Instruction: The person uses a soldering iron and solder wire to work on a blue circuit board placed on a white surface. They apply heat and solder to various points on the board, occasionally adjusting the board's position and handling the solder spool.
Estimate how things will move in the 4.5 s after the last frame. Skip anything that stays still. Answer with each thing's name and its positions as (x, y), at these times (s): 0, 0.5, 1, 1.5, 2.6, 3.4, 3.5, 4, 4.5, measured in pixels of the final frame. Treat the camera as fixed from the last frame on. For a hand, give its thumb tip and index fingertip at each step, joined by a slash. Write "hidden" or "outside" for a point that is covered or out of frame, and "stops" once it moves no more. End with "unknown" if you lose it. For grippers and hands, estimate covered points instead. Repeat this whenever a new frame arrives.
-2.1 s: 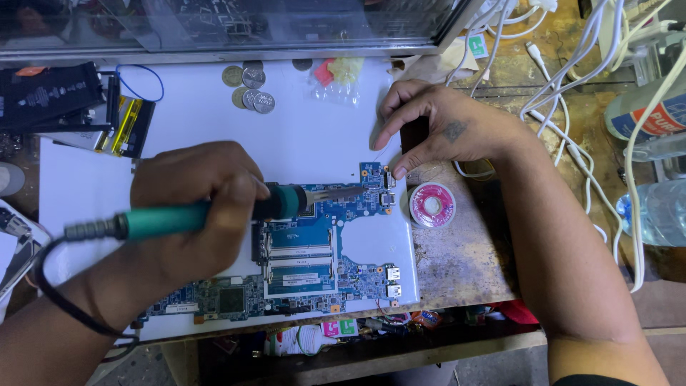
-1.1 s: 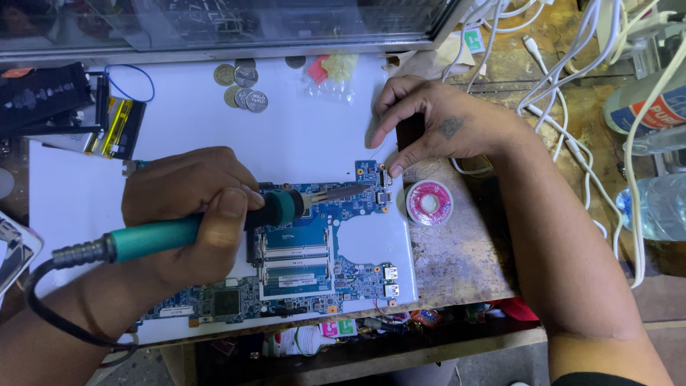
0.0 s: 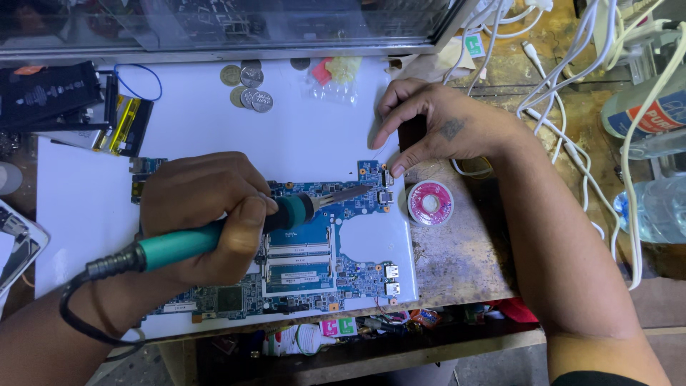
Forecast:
soldering iron with teal handle: (212, 237) (206, 240) (202, 246) (204, 246) (118, 142) (63, 117) (66, 110) (72, 98) (35, 75)
left hand: (260, 201)/(253, 214) (256, 204)/(249, 219) (254, 208)/(247, 222) (256, 210)/(248, 223) (65, 93)/(111, 137) outside/(72, 102) outside/(67, 93) outside/(59, 75) outside/(18, 49)

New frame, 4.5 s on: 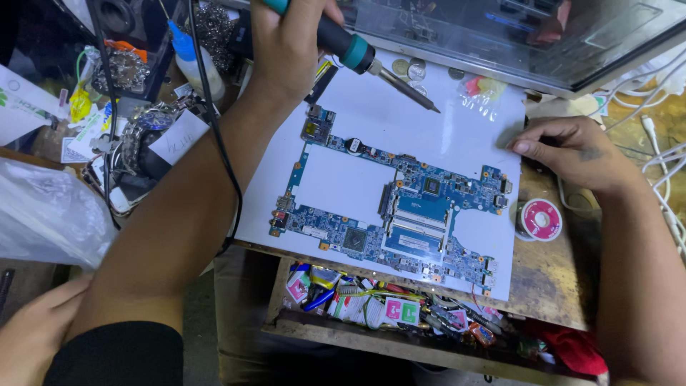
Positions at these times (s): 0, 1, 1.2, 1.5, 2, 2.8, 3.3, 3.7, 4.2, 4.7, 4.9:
soldering iron with teal handle: (332, 38) (276, 20) (258, 30) (266, 37) (264, 31) (258, 33) outside outside (217, 2) (212, 4) (208, 3)
solder wire spool with pink label: (540, 220) (540, 220) (540, 220) (540, 220) (535, 200) (463, 129) (458, 145) stops
left hand: outside/(331, 19) outside outside outside outside outside outside/(252, 1) outside/(259, 17) outside/(249, 22) outside/(254, 8) outside/(250, 5)
right hand: (522, 148)/(515, 149) (468, 121)/(461, 113) (449, 121)/(444, 113) (448, 121)/(439, 108) (518, 225)/(528, 177) (446, 156)/(453, 104) (383, 84)/(371, 51) (378, 85)/(384, 72) (384, 99)/(375, 79) (375, 107)/(372, 95) (371, 104)/(365, 91)

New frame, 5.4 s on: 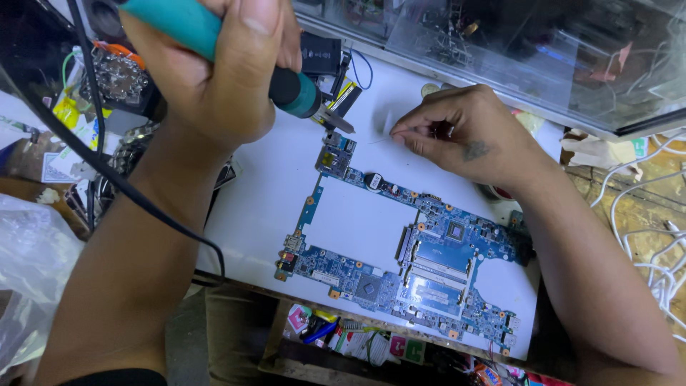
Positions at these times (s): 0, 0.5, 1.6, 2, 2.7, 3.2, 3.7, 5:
soldering iron with teal handle: (210, 38) (223, 56) (294, 113) (299, 116) (262, 149) (269, 155) (280, 158) (269, 117)
left hand: outside/(263, 32) (264, 22)/(248, 46) (281, 40)/(266, 72) (289, 48)/(272, 83) (346, 123)/(310, 153) (385, 130)/(325, 160) (390, 136)/(339, 162) (359, 102)/(313, 142)
right hand: (406, 141)/(394, 130) (390, 156)/(381, 144) (380, 153)/(370, 145) (377, 150)/(369, 141) (378, 153)/(371, 144) (377, 153)/(371, 143) (379, 152)/(374, 143) (395, 161)/(383, 153)

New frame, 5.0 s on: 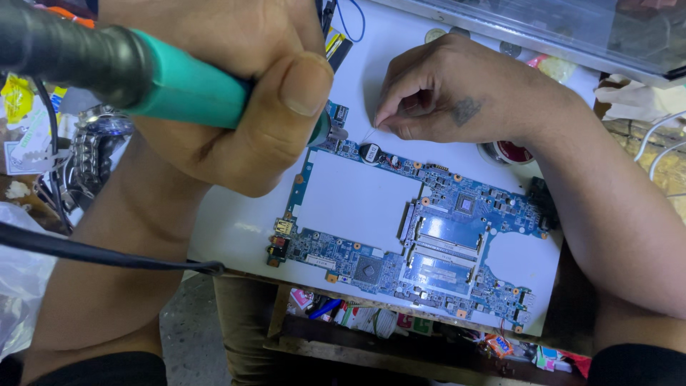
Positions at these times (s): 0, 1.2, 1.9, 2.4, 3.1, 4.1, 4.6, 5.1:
soldering iron with teal handle: (204, 92) (223, 110) (224, 129) (279, 224) (329, 283) (319, 277) (318, 282) (306, 269)
left hand: (322, 64)/(273, 120) (325, 76)/(288, 130) (345, 93)/(290, 144) (396, 176)/(313, 186) (427, 231)/(354, 228) (419, 227)/(348, 222) (419, 234)/(347, 228) (414, 218)/(343, 216)
right hand: (392, 132)/(378, 123) (481, 147)/(476, 102) (490, 135)/(490, 114) stops

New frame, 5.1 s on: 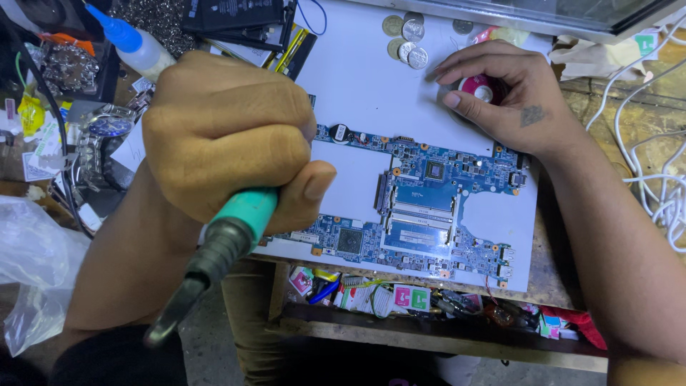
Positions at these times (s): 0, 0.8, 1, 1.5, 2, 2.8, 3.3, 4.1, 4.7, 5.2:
soldering iron with teal handle: (249, 210) (222, 182) (213, 180) (205, 183) (270, 193) (187, 41) (196, 59) (242, 122) (315, 91) (310, 100)
left hand: (340, 158)/(279, 165) (324, 134)/(268, 143) (317, 133)/(259, 142) (313, 134)/(258, 142) (342, 141)/(278, 158) outside/(223, 70) (277, 13)/(237, 85) (341, 93)/(270, 114) (367, 168)/(336, 80) (367, 125)/(317, 95)

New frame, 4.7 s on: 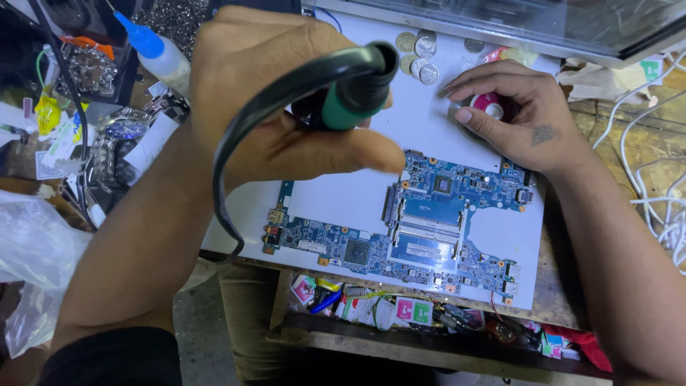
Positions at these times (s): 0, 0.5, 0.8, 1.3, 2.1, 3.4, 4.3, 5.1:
soldering iron with teal handle: (345, 105) (338, 113) (334, 117) (338, 128) (323, 136) (283, 108) (293, 118) (284, 84)
left hand: (389, 178)/(365, 96) (390, 138)/(345, 109) (389, 138)/(347, 115) (391, 142)/(350, 124) (381, 149)/(342, 115) (351, 119)/(318, 90) (353, 121)/(319, 87) (341, 90)/(307, 76)

